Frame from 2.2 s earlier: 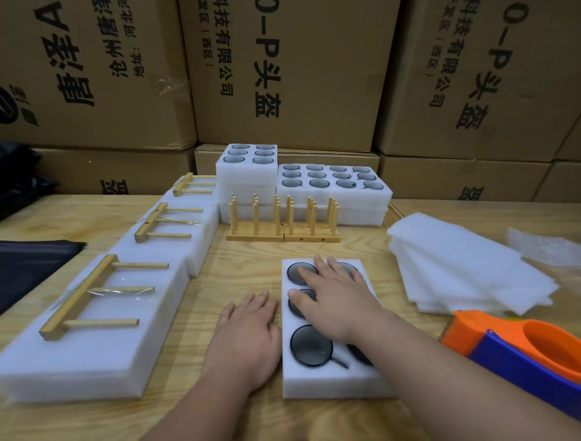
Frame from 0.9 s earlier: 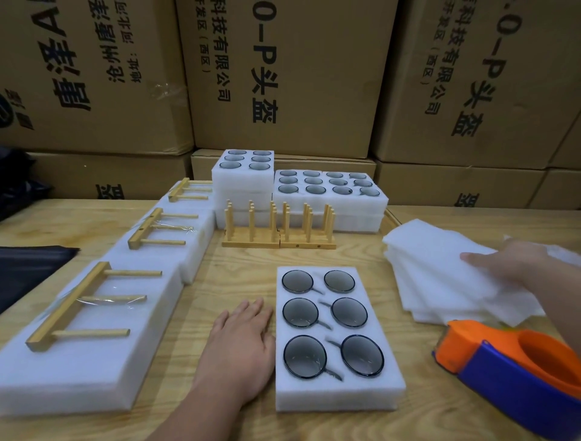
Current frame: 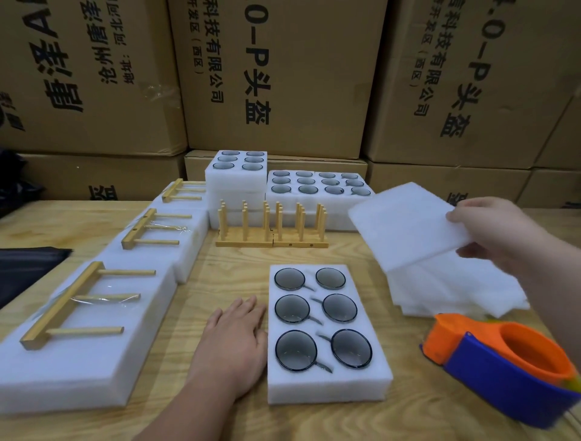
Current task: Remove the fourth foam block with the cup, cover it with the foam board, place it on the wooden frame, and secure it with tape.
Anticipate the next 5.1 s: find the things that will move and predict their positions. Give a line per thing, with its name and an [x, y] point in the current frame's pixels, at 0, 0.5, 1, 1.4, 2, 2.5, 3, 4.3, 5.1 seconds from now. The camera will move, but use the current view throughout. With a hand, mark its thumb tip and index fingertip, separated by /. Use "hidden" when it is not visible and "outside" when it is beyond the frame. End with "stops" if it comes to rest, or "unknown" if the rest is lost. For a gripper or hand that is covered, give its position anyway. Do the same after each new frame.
thin white foam sheet: [409, 226] [348, 285] [324, 313] stops
left hand: [260, 319]/[264, 291] [259, 320]/[263, 292] [260, 321]/[264, 293] [254, 314]/[261, 283] [262, 311]/[269, 280] [261, 311]/[270, 280] [255, 320]/[264, 295] stops
right hand: [449, 216]/[449, 212] [388, 287]/[388, 265] [362, 315]/[365, 291] [360, 320]/[369, 289] [356, 312]/[346, 293] [353, 313]/[338, 291] [383, 304]/[357, 305] [312, 222]/[309, 229] [310, 216]/[303, 219]

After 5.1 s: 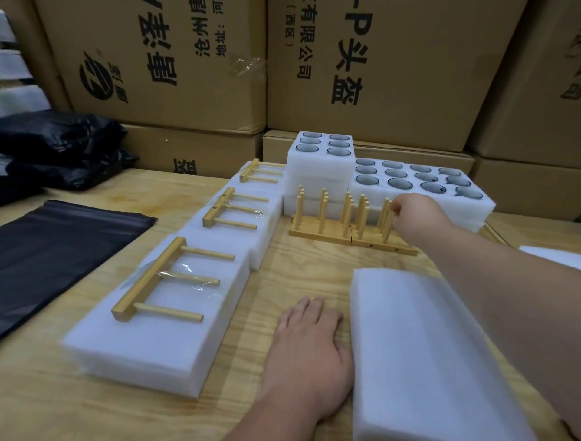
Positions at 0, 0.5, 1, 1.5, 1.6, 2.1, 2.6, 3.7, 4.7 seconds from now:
wooden frame with three pegs: [385, 238] [387, 240] [402, 216] [420, 237] [427, 243] [419, 310] [413, 322] [413, 327] [416, 326]
right hand: [404, 216]/[394, 218] [408, 219]/[391, 221] [420, 193]/[414, 194] [460, 222]/[460, 221] [472, 233]/[468, 233] [469, 302]/[464, 301] [454, 319]/[454, 320] [409, 325]/[409, 325] outside

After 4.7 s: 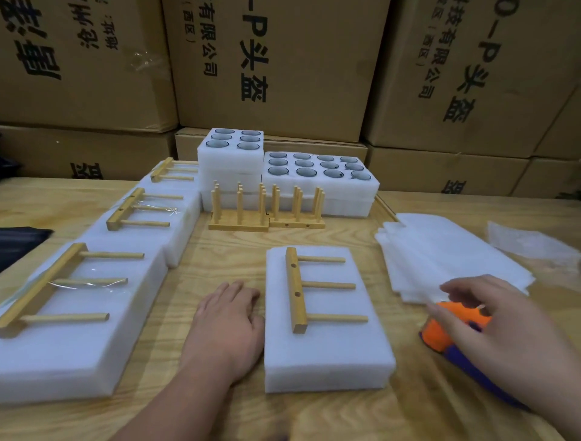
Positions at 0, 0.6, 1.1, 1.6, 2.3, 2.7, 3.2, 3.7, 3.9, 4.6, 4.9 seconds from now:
orange and blue tape dispenser: [477, 350] [515, 360] [509, 355] [500, 359] hidden hidden hidden hidden hidden hidden hidden
left hand: [255, 306]/[259, 283] [261, 309]/[259, 285] [258, 307]/[257, 283] [258, 308]/[257, 288] [332, 266]/[342, 233] [427, 359]/[428, 284] [402, 353]/[416, 304] [405, 359]/[396, 322] [388, 304]/[384, 296] [284, 170]/[284, 168] [224, 172]/[225, 183]
right hand: [427, 309]/[439, 296] [483, 364]/[526, 357] [474, 375]/[514, 365] [468, 371]/[521, 377] [447, 363]/[490, 357] [449, 390]/[475, 361] [438, 431]/[463, 383] outside/[432, 383] outside/[435, 379] [454, 422]/[443, 352] [482, 311]/[473, 292]

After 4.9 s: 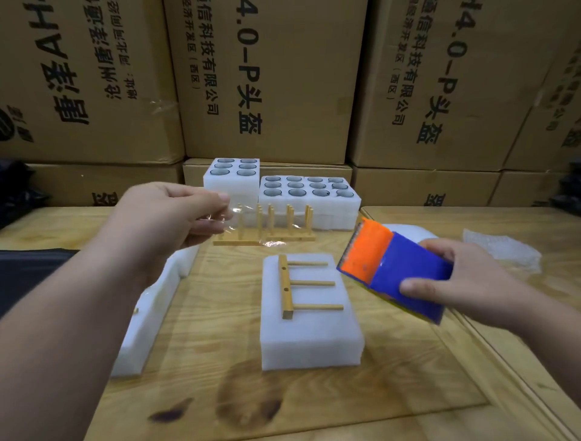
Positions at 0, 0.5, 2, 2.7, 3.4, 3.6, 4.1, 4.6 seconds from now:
orange and blue tape dispenser: [396, 268] [383, 234] [366, 243] [369, 247] [370, 254] [369, 258] [382, 260] [412, 259]
left hand: [226, 196]/[227, 202] [225, 240]/[223, 248] [254, 291]/[255, 305] [257, 295]/[251, 316] [326, 284]/[300, 247] [337, 288]/[301, 249] [337, 290]/[305, 251] [337, 290]/[306, 252]
right hand: [404, 282]/[408, 274] [364, 187]/[379, 215] [336, 205]/[357, 221] [340, 212]/[367, 226] [342, 219]/[369, 231] [342, 223]/[373, 236] [362, 233]/[387, 248] [390, 229]/[408, 248]

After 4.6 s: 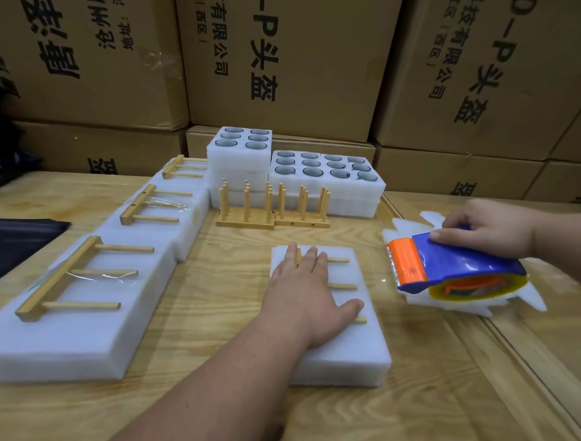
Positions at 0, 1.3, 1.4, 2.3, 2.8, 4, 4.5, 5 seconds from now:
orange and blue tape dispenser: [456, 267] [435, 278] [429, 277] [447, 286] [471, 336] [479, 342] stops
left hand: [357, 296]/[321, 246] [355, 297]/[321, 247] [356, 296]/[321, 246] [355, 293]/[357, 266] [357, 296]/[356, 271] [299, 249]/[263, 233] [267, 279]/[282, 285] [304, 294]/[289, 279]
right hand: [432, 228]/[448, 252] [385, 260]/[422, 254] [375, 262]/[411, 250] [412, 249]/[451, 252] [470, 333]/[494, 354] [357, 307]/[350, 281] [387, 289]/[359, 287] [397, 292]/[367, 295]

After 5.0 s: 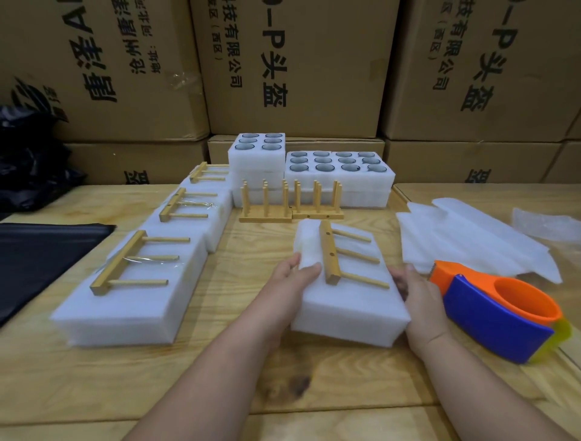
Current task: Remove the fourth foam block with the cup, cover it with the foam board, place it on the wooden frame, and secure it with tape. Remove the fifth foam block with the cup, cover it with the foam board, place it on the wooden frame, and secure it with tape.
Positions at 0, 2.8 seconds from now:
white foam block with six glass cups: [347, 288] [200, 161]
thin white foam sheet: [349, 267] [200, 146]
wooden frame with three pegs: [343, 254] [199, 139]
left hand: [321, 264]/[308, 258] [292, 191]/[291, 168]
right hand: [407, 266]/[379, 270] [338, 296]/[334, 268]

